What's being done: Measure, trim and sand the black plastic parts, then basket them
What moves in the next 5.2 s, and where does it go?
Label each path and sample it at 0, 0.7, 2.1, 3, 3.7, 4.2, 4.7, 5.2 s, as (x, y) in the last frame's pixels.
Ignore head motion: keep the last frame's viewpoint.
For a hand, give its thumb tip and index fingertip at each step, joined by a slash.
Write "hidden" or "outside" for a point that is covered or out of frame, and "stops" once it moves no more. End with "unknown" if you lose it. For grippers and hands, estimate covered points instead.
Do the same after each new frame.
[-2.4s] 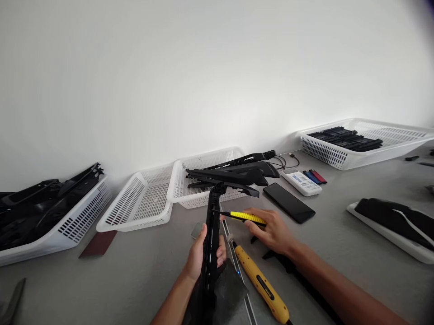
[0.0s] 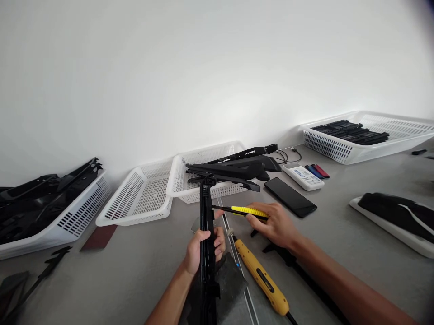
long black plastic part: (207, 247) (218, 240) (215, 235) (215, 231) (213, 232) (216, 225) stops
yellow and black utility knife: (244, 211) (238, 211) (240, 219) (237, 223) (236, 224) (241, 210) (243, 213) (245, 220)
left hand: (211, 230)/(227, 222) (230, 243)/(232, 216) (225, 242)/(233, 220) (215, 222)/(220, 210) (212, 222)/(220, 213) (225, 236)/(225, 214) stops
right hand: (247, 215)/(246, 219) (240, 217)/(235, 214) (244, 225)/(240, 225) (238, 229)/(244, 231) (238, 229)/(242, 232) (243, 217)/(244, 214) (245, 220)/(242, 217) (246, 224)/(242, 218)

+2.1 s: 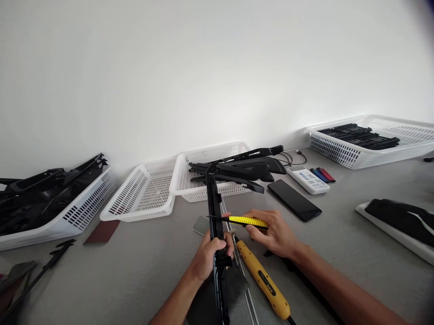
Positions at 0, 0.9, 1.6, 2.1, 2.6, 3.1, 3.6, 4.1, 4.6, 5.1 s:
long black plastic part: (217, 235) (218, 232) (215, 232) (218, 225) (218, 227) (219, 226) (219, 223) (223, 218) (222, 214) (221, 213)
yellow and black utility knife: (243, 220) (240, 224) (239, 225) (244, 211) (245, 215) (247, 221) (248, 216) (249, 212) (249, 216) (251, 210)
left hand: (227, 242)/(235, 221) (217, 222)/(222, 211) (215, 222)/(222, 213) (227, 237)/(227, 215) (229, 237)/(228, 214) (228, 235)/(228, 214) (228, 232)/(229, 231) (235, 240)/(235, 225) (228, 232)/(231, 219) (229, 232)/(230, 216)
right hand: (247, 226)/(242, 227) (240, 230)/(247, 232) (240, 231)/(245, 233) (246, 218)/(247, 215) (248, 222)/(245, 218) (249, 225)/(245, 219) (249, 222)/(245, 218) (250, 217)/(247, 213) (250, 221)/(247, 219) (252, 218)/(249, 214)

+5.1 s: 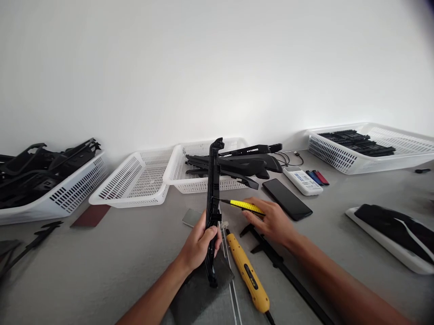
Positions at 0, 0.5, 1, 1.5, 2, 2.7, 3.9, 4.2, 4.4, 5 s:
long black plastic part: (213, 206) (214, 205) (214, 207) (214, 206) (214, 206) (201, 195) (196, 196) (194, 197) (194, 196) (198, 197)
yellow and black utility knife: (243, 205) (243, 213) (245, 214) (245, 208) (244, 201) (235, 214) (238, 217) (238, 212) (237, 213) (241, 211)
left hand: (218, 224)/(222, 210) (219, 226)/(223, 213) (219, 226)/(222, 212) (218, 225)/(222, 212) (220, 225)/(223, 214) (214, 215)/(214, 206) (211, 213)/(215, 207) (211, 212)/(215, 208) (211, 213)/(215, 207) (207, 211)/(214, 211)
right hand: (243, 212)/(241, 209) (243, 219)/(241, 219) (245, 218)/(245, 222) (245, 213)/(243, 214) (243, 207)/(241, 205) (237, 220)/(230, 216) (236, 224)/(244, 231) (237, 218)/(245, 227) (237, 219)/(244, 227) (240, 217)/(246, 225)

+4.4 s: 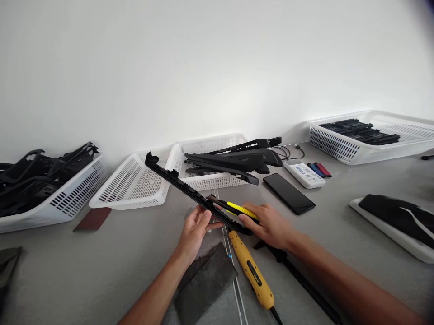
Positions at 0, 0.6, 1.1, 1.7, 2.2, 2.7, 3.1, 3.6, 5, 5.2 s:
long black plastic part: (193, 194) (197, 196) (206, 201) (206, 192) (213, 186) (214, 179) (214, 178) (214, 176) stops
yellow and black utility knife: (238, 209) (241, 208) (243, 208) (243, 204) (243, 199) (246, 194) (244, 203) (246, 206) (245, 209) (245, 203)
left hand: (211, 210)/(215, 204) (207, 209)/(214, 209) (203, 207)/(215, 214) (208, 211)/(215, 215) (221, 218)/(221, 206) (226, 223)/(232, 236) (224, 221)/(222, 243) (223, 220)/(221, 242) (222, 219)/(220, 239) (221, 218)/(221, 238)
right hand: (237, 216)/(246, 224) (241, 214)/(247, 221) (244, 213)/(248, 219) (243, 210)/(241, 208) (245, 205)/(243, 195) (249, 198)/(245, 192) (246, 206)/(242, 199) (246, 210)/(250, 214) (246, 213)/(259, 218) (249, 206)/(261, 214)

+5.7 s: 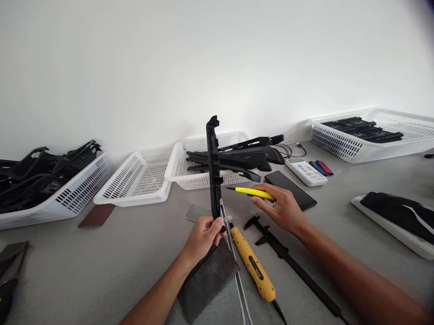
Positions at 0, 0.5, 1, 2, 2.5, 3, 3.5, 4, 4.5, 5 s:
yellow and black utility knife: (250, 191) (249, 191) (253, 189) (255, 188) (254, 188) (250, 188) (246, 191) (247, 203) (245, 200) (249, 205)
left hand: (225, 216)/(223, 238) (225, 216)/(223, 237) (225, 216)/(221, 239) (224, 216)/(221, 239) (225, 215)/(222, 238) (224, 215)/(221, 236) (224, 215)/(219, 238) (225, 216)/(222, 239) (230, 222)/(224, 228) (230, 220)/(224, 230)
right hand: (251, 196)/(250, 193) (253, 194)/(252, 188) (257, 193)/(260, 187) (259, 192)/(263, 189) (258, 193)/(260, 190) (256, 194)/(256, 191) (253, 196)/(252, 190) (256, 206)/(252, 203) (255, 205)/(255, 208) (258, 208)/(260, 211)

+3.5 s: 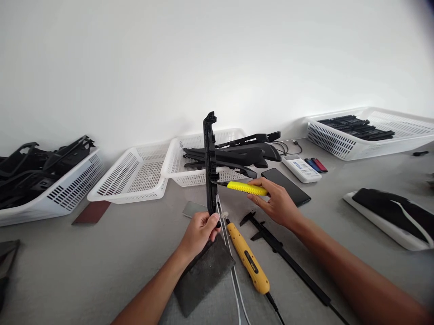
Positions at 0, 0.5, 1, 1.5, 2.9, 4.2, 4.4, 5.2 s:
long black plastic part: (210, 169) (211, 169) (210, 165) (210, 166) (212, 170) (211, 176) (211, 177) (210, 182)
yellow and black utility knife: (243, 188) (243, 199) (242, 197) (245, 201) (245, 194) (242, 203) (243, 203) (241, 197)
left hand: (220, 211)/(215, 234) (221, 213)/(218, 235) (226, 218)/(220, 224) (226, 216)/(220, 226) (227, 221)/(218, 233) (216, 211)/(217, 217) (217, 212)/(218, 218) (218, 215)/(215, 224)
right hand: (249, 193)/(248, 186) (252, 202)/(248, 199) (251, 201)/(251, 204) (254, 204)/(255, 207) (253, 198)/(254, 202) (251, 206)/(248, 206) (251, 206)/(249, 207) (251, 203)/(247, 195)

